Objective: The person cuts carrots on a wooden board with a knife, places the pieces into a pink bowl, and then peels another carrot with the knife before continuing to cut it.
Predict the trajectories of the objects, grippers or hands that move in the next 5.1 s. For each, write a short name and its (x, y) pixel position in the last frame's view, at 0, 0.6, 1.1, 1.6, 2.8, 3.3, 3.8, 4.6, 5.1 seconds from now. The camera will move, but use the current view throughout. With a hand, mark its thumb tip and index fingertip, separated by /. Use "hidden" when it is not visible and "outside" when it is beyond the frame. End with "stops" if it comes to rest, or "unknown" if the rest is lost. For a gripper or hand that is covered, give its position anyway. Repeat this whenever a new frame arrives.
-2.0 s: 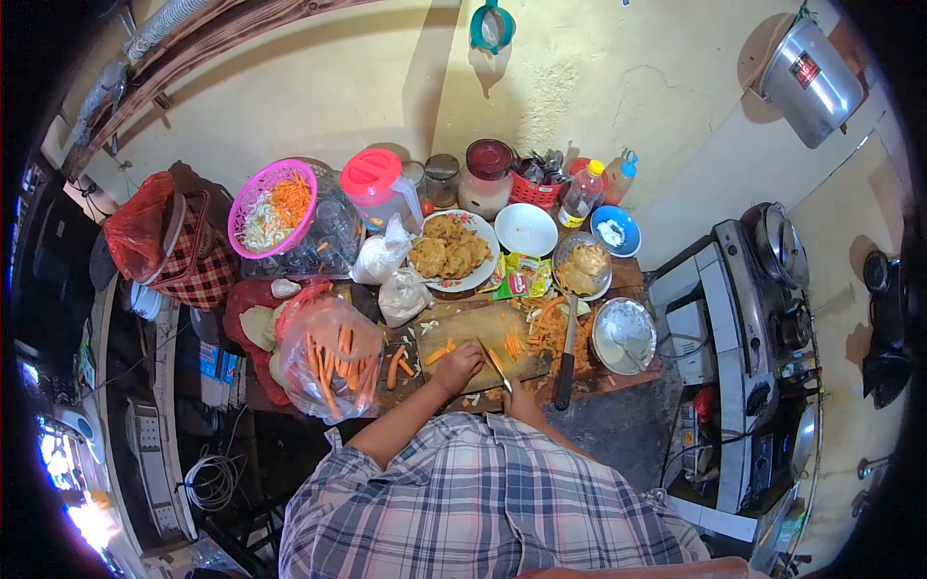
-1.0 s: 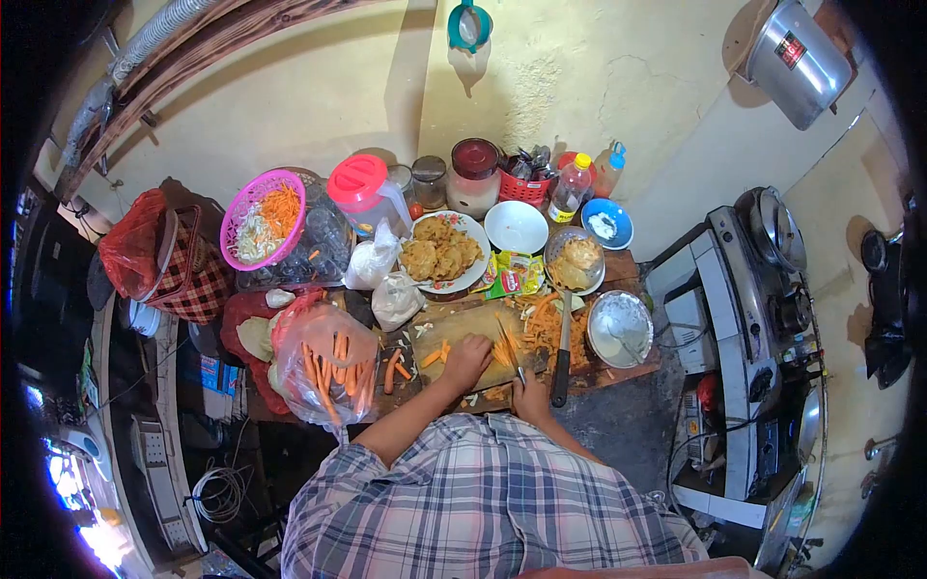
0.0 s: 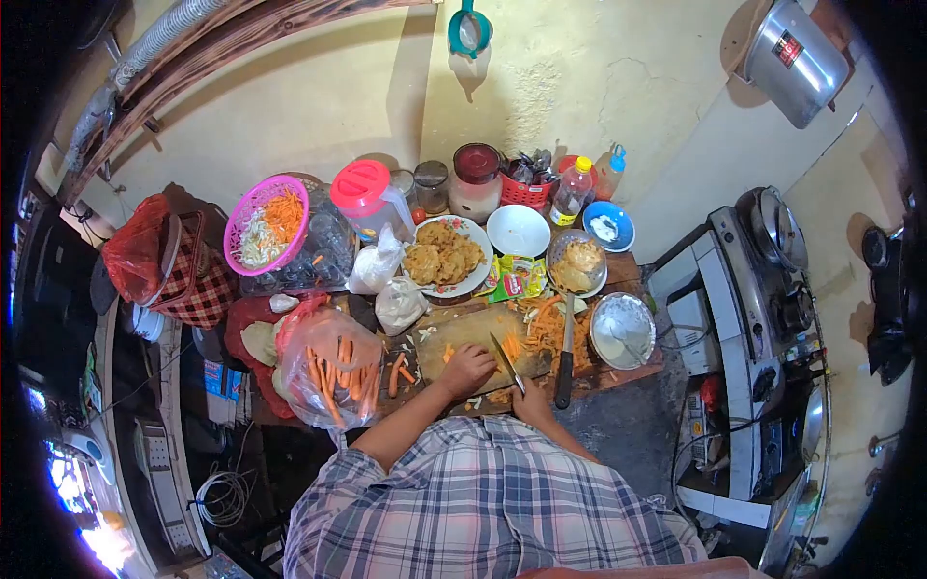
small kitchen knife: (508, 365) (497, 371) (492, 368) (493, 370) (489, 369) (492, 371) (488, 369) (486, 368) (503, 368)
carrot piece: (456, 360) (482, 361) (481, 360) (483, 361) (481, 362) (483, 363) (482, 362) hidden hidden
left hand: (490, 371)/(493, 365) (480, 372)/(483, 367) (480, 373)/(483, 366) (480, 373)/(483, 367) (480, 373)/(483, 366) (478, 374)/(481, 368) (479, 374)/(481, 369) (478, 375)/(480, 370) (469, 363)/(467, 344)

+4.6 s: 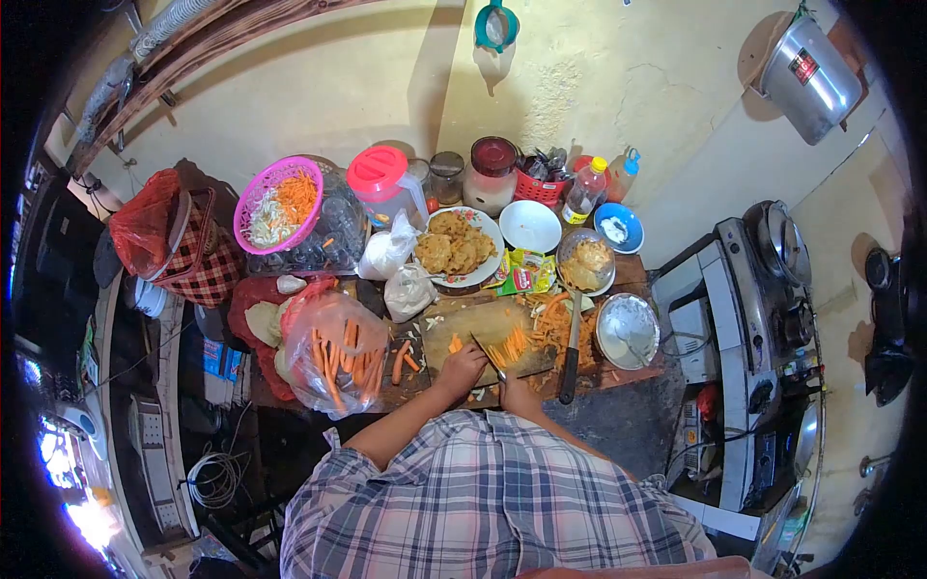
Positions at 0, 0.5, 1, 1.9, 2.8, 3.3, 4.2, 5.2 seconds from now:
carrot piece: (456, 342) (463, 342) (470, 342) (495, 360) stops
left hand: (483, 367)/(485, 361) (475, 354)/(475, 335) (466, 346)/(464, 339) (488, 364)/(489, 361) (483, 373)/(488, 361) stops

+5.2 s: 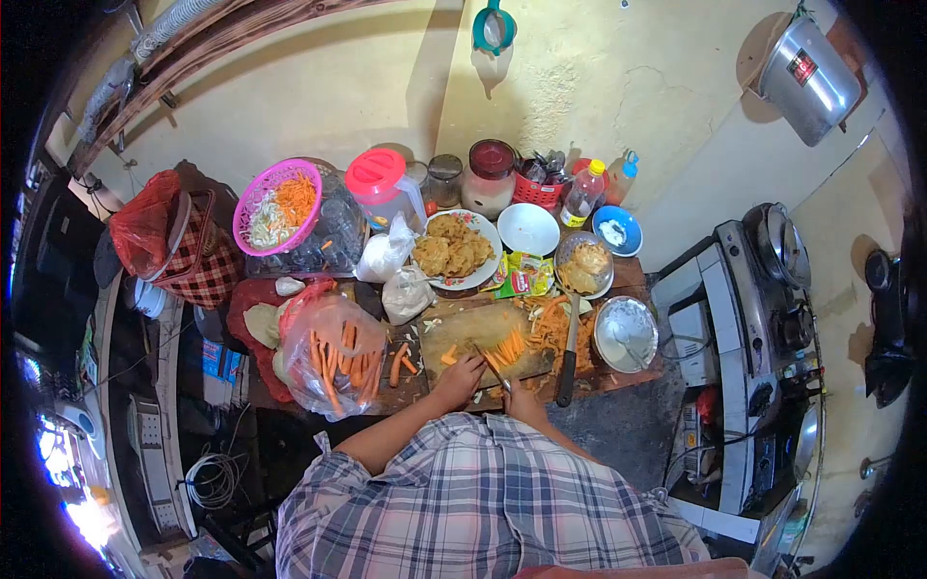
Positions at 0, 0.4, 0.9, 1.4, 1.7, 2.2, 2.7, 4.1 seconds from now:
carrot piece: (448, 359) (448, 359) (448, 359) (448, 359) (450, 361) (454, 365) (464, 358) (481, 358)
left hand: (478, 378)/(485, 363) (478, 379)/(485, 364) (478, 379)/(485, 364) (481, 379)/(487, 363) (479, 366)/(486, 350) (451, 369)/(450, 358) (460, 359)/(461, 355) (478, 383)/(483, 364)

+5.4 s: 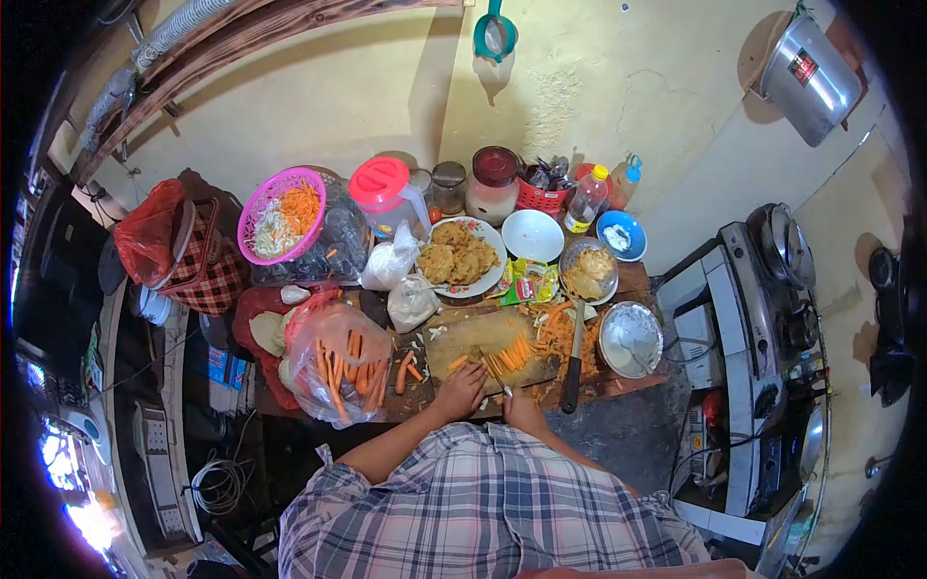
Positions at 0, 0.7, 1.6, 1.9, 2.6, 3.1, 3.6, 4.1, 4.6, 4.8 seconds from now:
carrot piece: (458, 363) (458, 363) (458, 363) (458, 363) (475, 368) stops
left hand: (484, 391)/(486, 373) (484, 390)/(486, 373) (485, 390)/(485, 373) (483, 392)/(486, 373) (469, 379)/(467, 365) (479, 376)/(475, 371) (474, 379)/(474, 373) stops

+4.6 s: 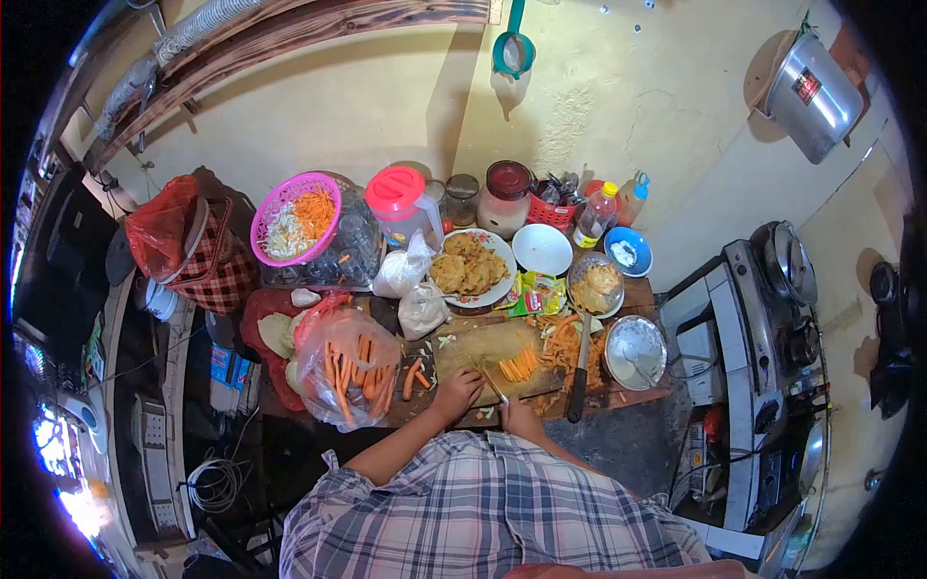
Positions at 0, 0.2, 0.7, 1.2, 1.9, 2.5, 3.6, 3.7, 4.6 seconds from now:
small kitchen knife: (492, 385) (491, 385) (492, 380) (490, 381) (513, 381) (540, 398) (590, 429) (594, 428) (554, 395)
large handful of carrot strips: (519, 366) (519, 366) (519, 366) (519, 366) (519, 366) (524, 365) (512, 378) (511, 378) (471, 334)
left hand: (480, 389)/(482, 381) (480, 390)/(481, 381) (480, 390)/(481, 381) (480, 391)/(482, 382) (494, 381)/(495, 363) (527, 384)/(533, 352) (522, 389)/(522, 373) (521, 388)/(515, 373) (485, 333)/(481, 336)
right hand: (502, 405)/(512, 405) (501, 406)/(511, 405) (499, 405)/(509, 404) (500, 405)/(509, 404) (527, 404)/(532, 404) (556, 426)/(562, 426) (599, 447)/(601, 444) (604, 448)/(605, 445) (562, 421)/(564, 417)

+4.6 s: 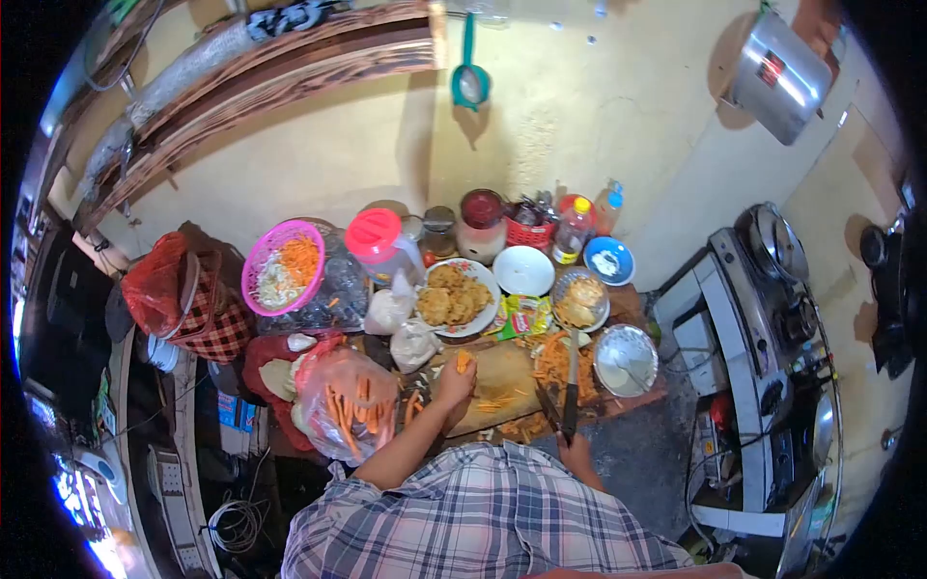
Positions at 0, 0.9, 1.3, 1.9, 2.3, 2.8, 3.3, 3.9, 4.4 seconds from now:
small kitchen knife: (549, 411) (512, 406) (526, 410) (571, 436) (588, 438) (584, 434) (586, 436) (547, 416) (500, 400)
large handful of carrot strips: (462, 362) (298, 244) (300, 255) stops
small bunch of carrot strips: (492, 404) (492, 404) (492, 404) (506, 400) (512, 399) (487, 404) (472, 393) (392, 376) (295, 298)
left hand: (474, 361)/(471, 364) (293, 237)/(293, 239) (320, 266)/(303, 249) (499, 403)/(503, 391) (508, 412)/(523, 400) (488, 406)/(488, 400) (481, 392)/(478, 389) (393, 370)/(394, 368) (293, 298)/(294, 294)
right hand: (559, 434)/(562, 430) (512, 429)/(513, 429) (532, 430)/(533, 430) (578, 445)/(574, 447) (595, 449)/(590, 450) (592, 444)/(589, 443) (591, 444)/(589, 443) (558, 432)/(556, 431) (513, 419)/(514, 419)

